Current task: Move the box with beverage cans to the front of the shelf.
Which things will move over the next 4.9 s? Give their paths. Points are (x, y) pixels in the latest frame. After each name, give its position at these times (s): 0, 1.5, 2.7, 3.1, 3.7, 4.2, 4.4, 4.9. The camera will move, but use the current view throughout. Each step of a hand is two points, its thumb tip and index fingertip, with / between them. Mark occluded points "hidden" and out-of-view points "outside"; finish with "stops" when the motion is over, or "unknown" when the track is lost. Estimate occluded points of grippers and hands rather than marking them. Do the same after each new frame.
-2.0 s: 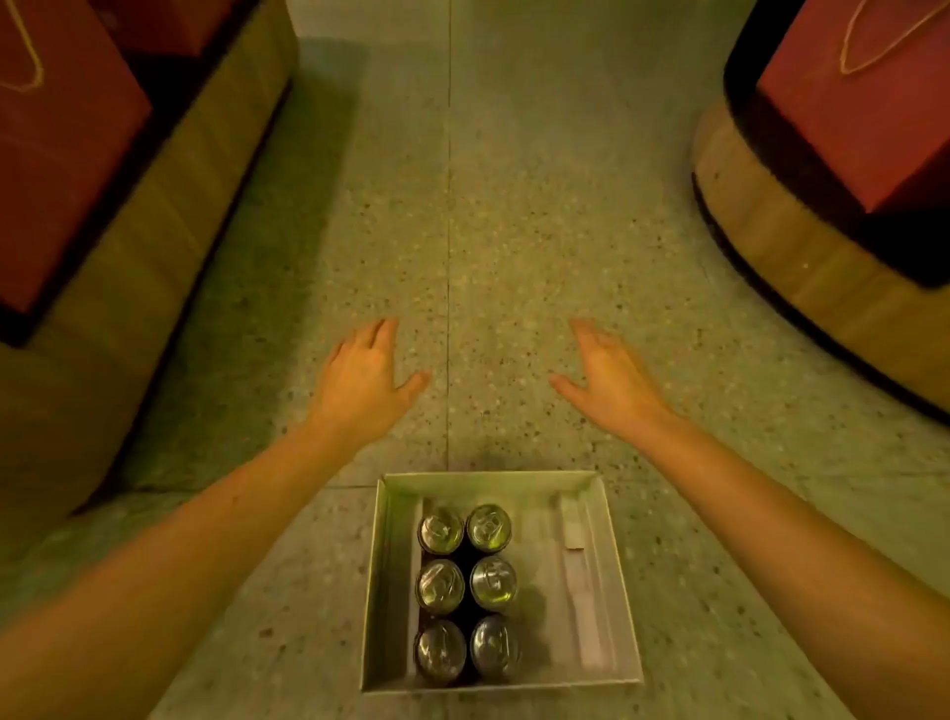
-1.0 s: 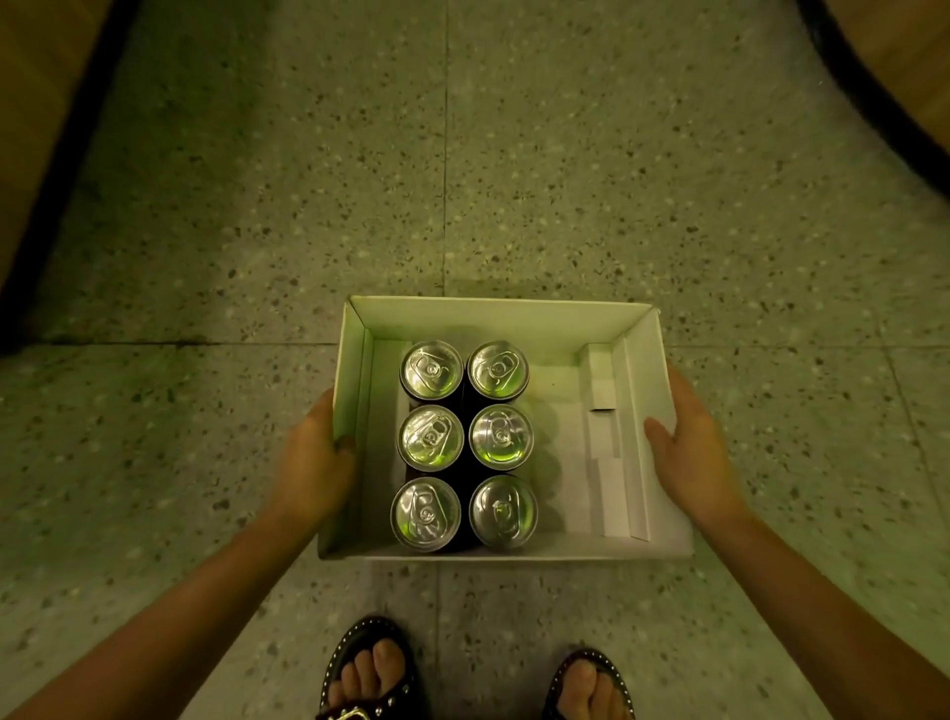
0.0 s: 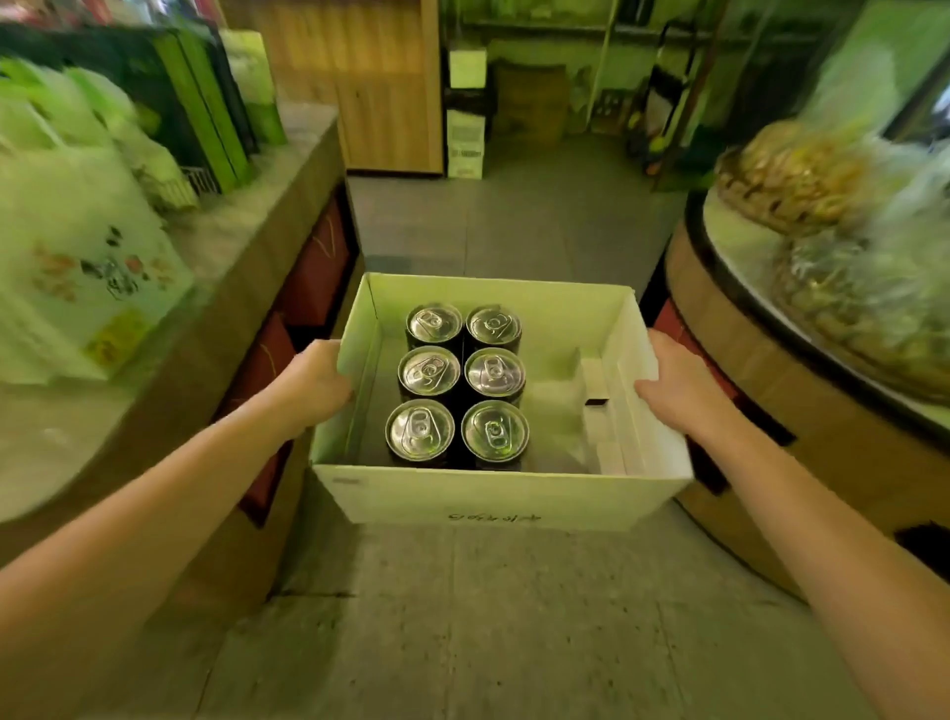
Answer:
white cardboard box: (500, 404) (450, 59) outside outside outside outside outside (288, 23)
left hand: (350, 384)/(365, 368) (356, 76)/(354, 66) outside unknown
right hand: (640, 373)/(630, 334) (533, 54)/(525, 47) outside outside outside outside (325, 4)/outside (321, 38)/(327, 33)

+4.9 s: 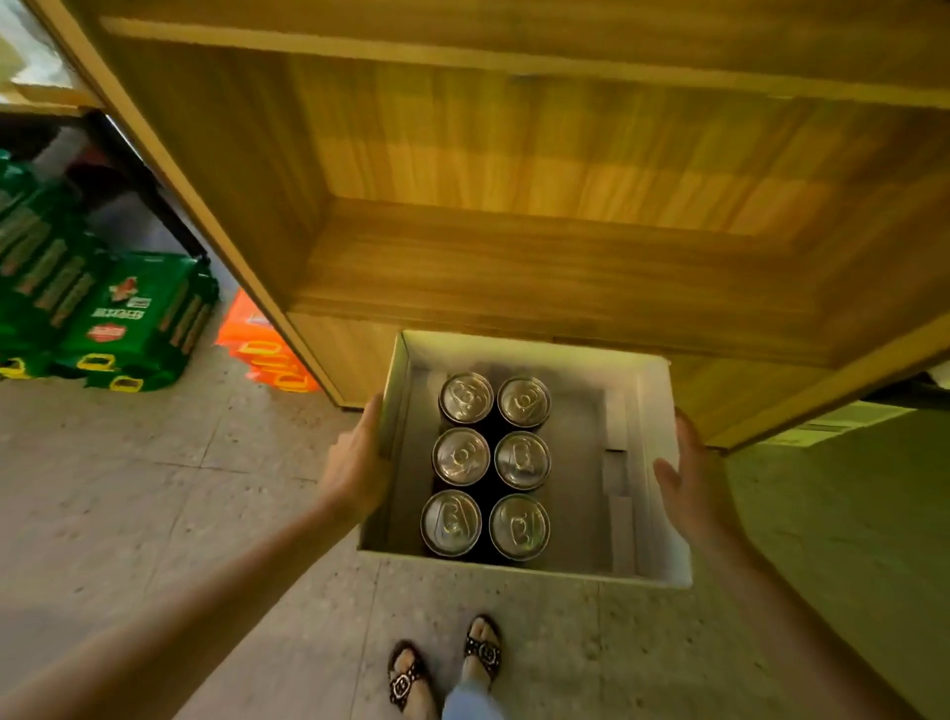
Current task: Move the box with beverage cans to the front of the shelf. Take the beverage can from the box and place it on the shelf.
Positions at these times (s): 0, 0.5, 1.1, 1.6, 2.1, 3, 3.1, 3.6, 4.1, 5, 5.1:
white cardboard box: (528, 460) (480, 459) (477, 472) stops
black Pepsi can: (466, 399) (466, 399) (466, 399) (466, 399) (446, 451) (442, 435) (438, 422) (410, 276) outside outside outside
black Pepsi can: (524, 402) (524, 402) (524, 402) (524, 402) (451, 452) (450, 438) (448, 425) (450, 271) outside outside outside
left hand: (387, 452)/(388, 387) (411, 452)/(406, 414) (427, 466)/(425, 440) (432, 458)/(430, 437) (466, 452)/(457, 431) (468, 426)/(462, 410) (466, 416)/(461, 398) (461, 264)/(462, 235) outside outside outside
right hand: (653, 459)/(672, 410) (558, 464)/(571, 438) (529, 473)/(536, 455) (528, 465)/(535, 446) (467, 454)/(482, 431) (470, 425)/(478, 411) (470, 414)/(477, 398) (460, 259)/(482, 230) outside outside outside

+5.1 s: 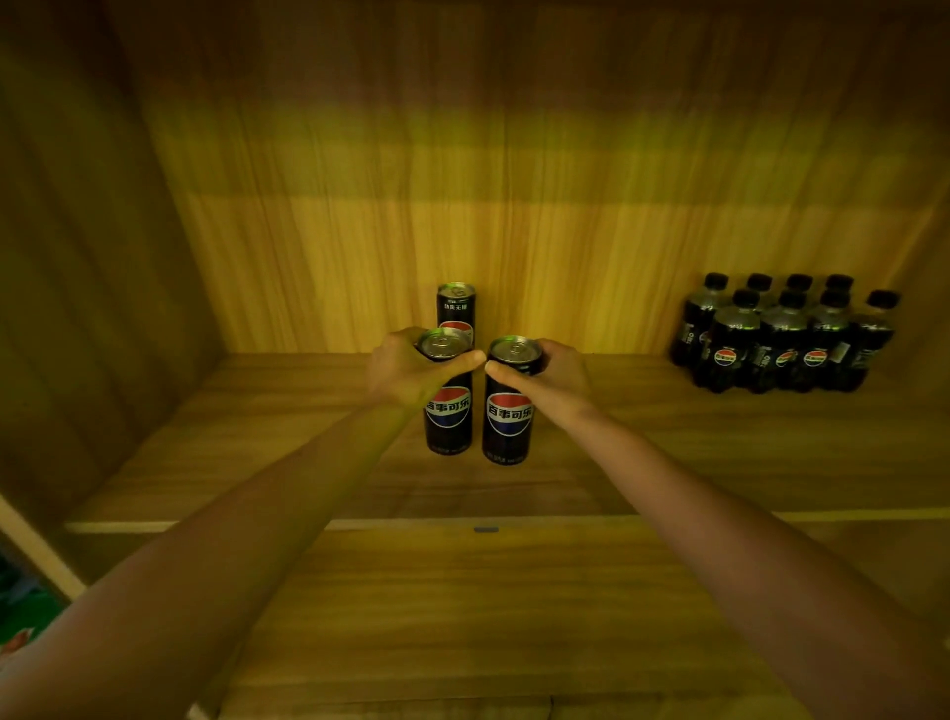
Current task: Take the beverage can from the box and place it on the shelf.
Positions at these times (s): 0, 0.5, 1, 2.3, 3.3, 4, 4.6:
black Pepsi can: (447, 392) (444, 398) (453, 393) (455, 332) stops
black Pepsi can: (509, 401) (502, 400) (503, 392) (500, 332) stops
left hand: (485, 352)/(451, 343) (476, 364)/(440, 341) (461, 425)/(432, 401) (446, 481)/(405, 399) outside outside outside
right hand: (486, 368)/(503, 353) (476, 385)/(508, 351) (463, 431)/(492, 412) (462, 491)/(496, 412) outside outside outside

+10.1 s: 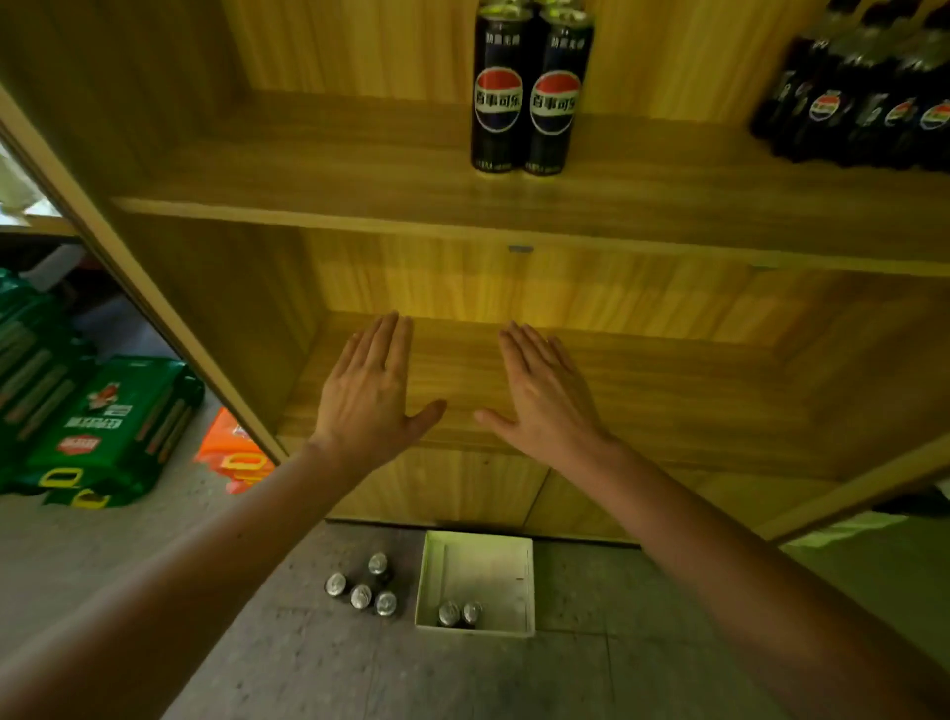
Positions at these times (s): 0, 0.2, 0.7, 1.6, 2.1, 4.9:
black Pepsi can: (450, 613) (450, 613) (450, 613) (449, 616) (451, 606) (495, 139)
black Pepsi can: (472, 613) (472, 613) (472, 613) (470, 608) (471, 602) (558, 137)
left hand: (451, 401)/(404, 322) (442, 477)/(408, 409) (444, 567)/(427, 522) (464, 629)/(454, 599) (459, 624)/(457, 594) (522, 163)/(467, 136)
right hand: (469, 407)/(498, 322) (459, 475)/(484, 409) (446, 569)/(461, 527) (463, 619)/(468, 592) (464, 614)/(468, 588) (523, 165)/(560, 146)

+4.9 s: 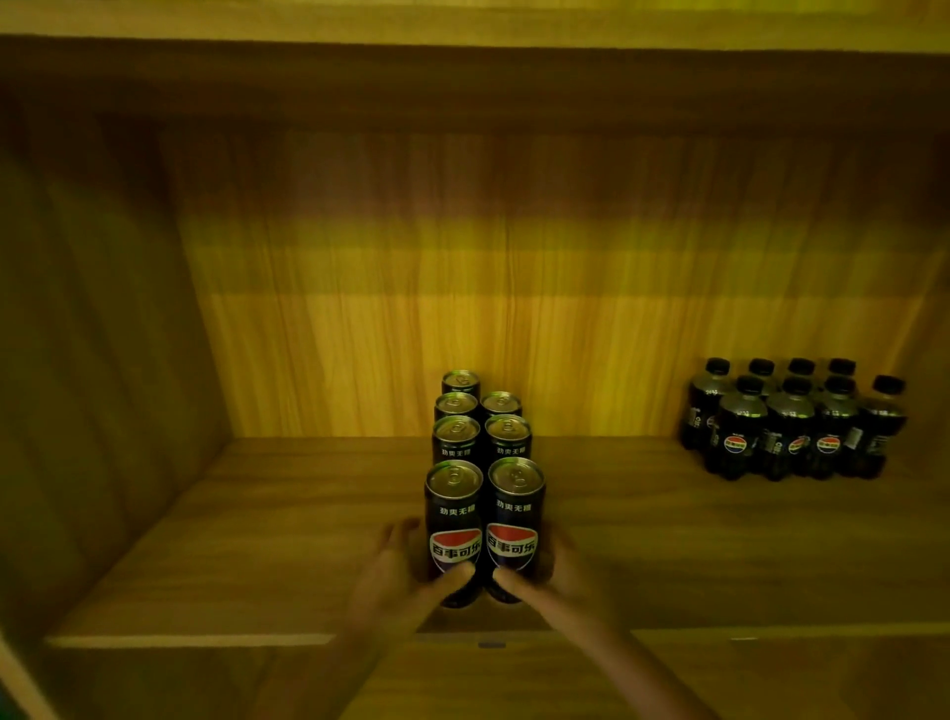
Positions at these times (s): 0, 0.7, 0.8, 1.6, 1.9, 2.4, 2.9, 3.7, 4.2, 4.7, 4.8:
black Pepsi can: (456, 533) (463, 510) (464, 509) (474, 500) (474, 500) (474, 500) (474, 500) hidden hidden hidden hidden
black Pepsi can: (514, 530) (516, 509) (517, 508) (530, 501) (530, 501) (530, 501) (530, 501) hidden hidden hidden hidden
left hand: (482, 578)/(430, 521) (467, 567)/(431, 509) (467, 564)/(433, 507) (399, 588)/(357, 517) (291, 640)/(254, 540) outside outside outside outside outside outside
right hand: (483, 581)/(517, 526) (485, 561)/(520, 522) (484, 561)/(520, 520) (510, 567)/(556, 510) (342, 636)/(370, 527) outside/(198, 691) outside outside outside outside outside

